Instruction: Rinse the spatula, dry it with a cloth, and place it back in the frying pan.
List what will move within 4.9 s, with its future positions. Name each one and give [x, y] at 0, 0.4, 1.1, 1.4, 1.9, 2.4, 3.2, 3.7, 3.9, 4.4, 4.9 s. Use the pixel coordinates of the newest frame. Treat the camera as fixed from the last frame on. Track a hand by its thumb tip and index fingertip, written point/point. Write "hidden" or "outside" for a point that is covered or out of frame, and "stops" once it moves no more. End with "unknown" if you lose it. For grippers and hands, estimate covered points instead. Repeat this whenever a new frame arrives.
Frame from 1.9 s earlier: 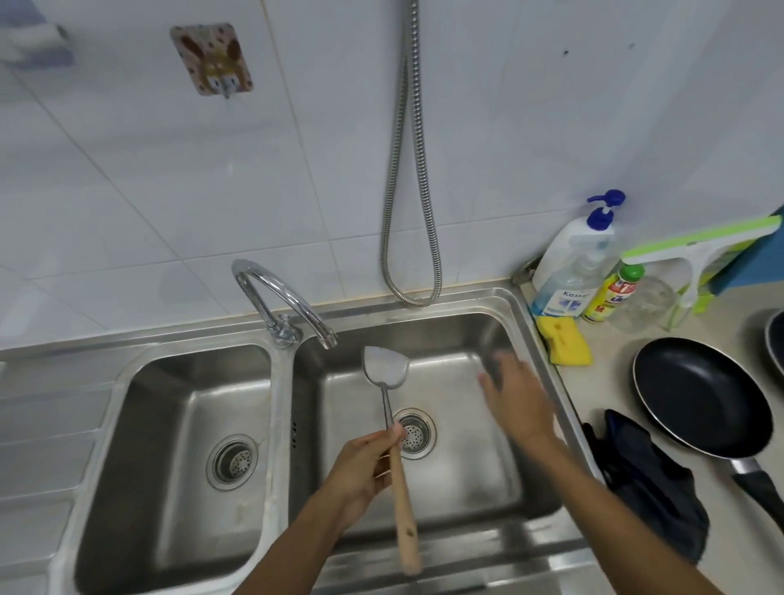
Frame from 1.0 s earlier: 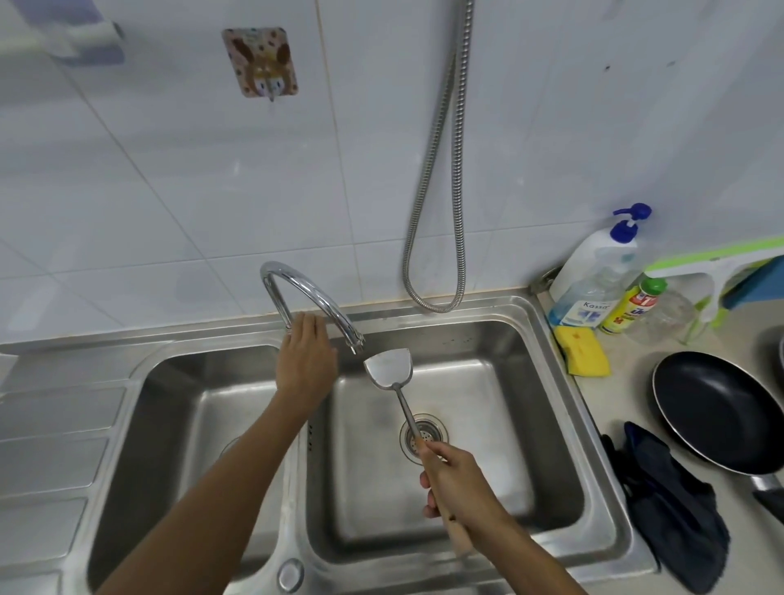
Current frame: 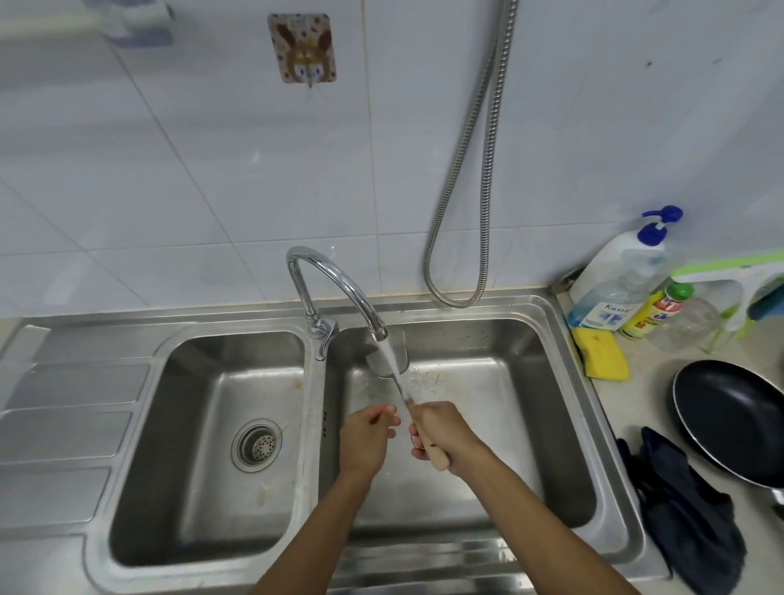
metal spatula with wooden handle: [407, 399] [416, 405] [415, 418] [426, 439] [442, 470] [448, 476] [462, 468] [471, 450] [464, 450] [456, 445] [499, 457]
dark cloth: [686, 510] [686, 510] [686, 510] [686, 510] [686, 510] [686, 510] [686, 510] [686, 510] [686, 510] [686, 510] [671, 493]
chrome faucet handle: [325, 340] [325, 340] [325, 340] [325, 340] [325, 340] [325, 340] [324, 332] [324, 320] stops
left hand: [389, 408]/[398, 412] [398, 392]/[416, 405] [413, 427]/[425, 439] [427, 440]/[437, 453] [455, 471]/[454, 483] [463, 488]/[468, 497] [322, 343]/[319, 344] [361, 361]/[363, 358] [423, 440]/[431, 445] [477, 457]/[482, 459] [524, 471]/[520, 474]
right hand: [414, 410]/[404, 418] [427, 416]/[414, 426] [426, 430]/[413, 442] [439, 457]/[425, 466] [457, 492]/[446, 505] [471, 537]/[459, 491] [482, 515]/[469, 481] [476, 463]/[469, 471] [470, 461]/[458, 469] [513, 472]/[501, 459] [662, 512]/[679, 469]

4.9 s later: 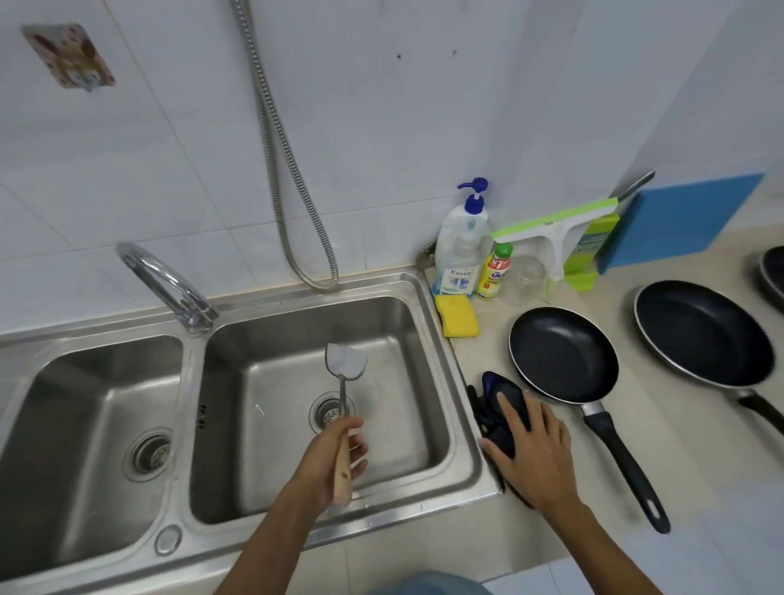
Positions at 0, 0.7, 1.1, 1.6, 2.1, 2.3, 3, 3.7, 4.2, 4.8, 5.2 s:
metal spatula with wooden handle: [343, 413] [349, 405] [363, 414] [358, 398] [351, 375] [337, 378] [342, 391] [329, 384] [329, 398] [300, 360] [315, 400]
dark cloth: [505, 423] [467, 420] [371, 365] [389, 310] [375, 298] [395, 295] [348, 329] [381, 289] [359, 307] [385, 328] [324, 391]
left hand: [364, 422]/[364, 426] [340, 412]/[361, 419] [355, 417]/[372, 440] [351, 406]/[371, 409] [348, 382]/[369, 384] [331, 383]/[352, 386] [347, 408]/[344, 411] [334, 404]/[335, 410] [334, 422]/[327, 436] [311, 369]/[325, 369] [322, 400]/[335, 400]
right hand: [487, 438]/[507, 401] [459, 416]/[459, 387] [372, 358]/[366, 334] [399, 300]/[397, 280] [388, 303]/[377, 278] [401, 277]/[408, 263] [357, 323]/[352, 304] [374, 257]/[375, 256] [365, 299]/[356, 280] [394, 303]/[389, 293] [334, 389]/[319, 367]

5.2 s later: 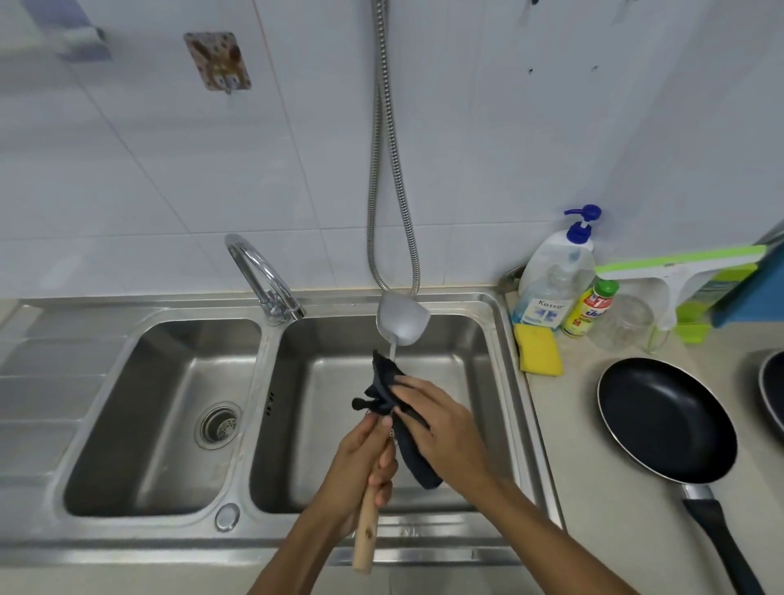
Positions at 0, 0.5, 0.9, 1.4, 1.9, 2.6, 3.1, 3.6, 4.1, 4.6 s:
metal spatula with wooden handle: [385, 420] [388, 411] [392, 413] [396, 419] [385, 419] [388, 425] [404, 430] [404, 425] [395, 470] [523, 530]
dark cloth: [398, 415] [416, 355] [397, 386] [435, 341] [476, 364] [512, 381] [566, 476] [589, 500] stops
left hand: [393, 422]/[405, 423] [383, 408]/[403, 417] [384, 408]/[413, 417] [399, 429]/[409, 406] [390, 429]/[395, 402] [389, 434]/[399, 410] [409, 434]/[415, 418] [427, 437]/[412, 435] [432, 501]/[395, 449] [566, 574]/[512, 492]
right hand: [404, 411]/[392, 385] [419, 348]/[411, 326] [411, 395]/[394, 370] [441, 350]/[426, 330] [486, 348]/[477, 326] [521, 361]/[514, 342] [571, 504]/[571, 469] [418, 524]/[430, 459] outside/[428, 528] outside

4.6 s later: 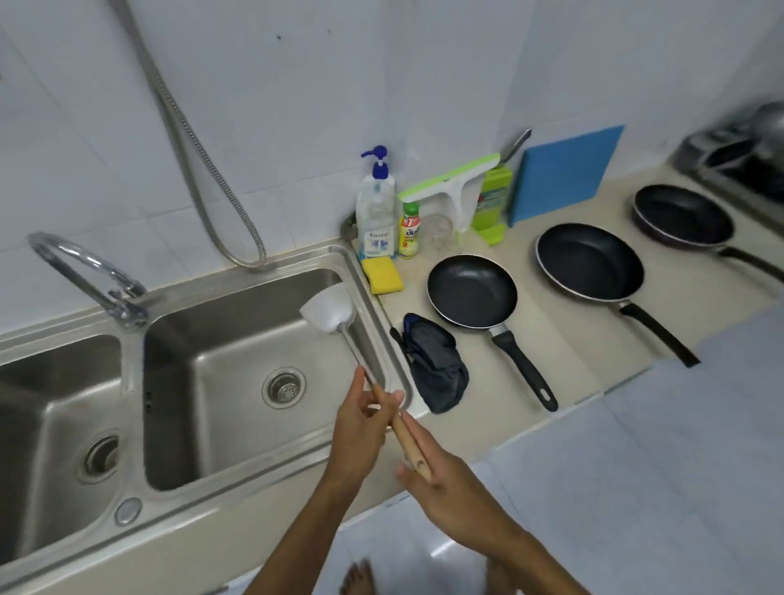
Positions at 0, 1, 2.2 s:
metal spatula with wooden handle: [366, 372] outside [775, 212]
left hand: [401, 388]/[364, 359] outside outside/[769, 226]
right hand: [391, 456]/[396, 402] outside outside

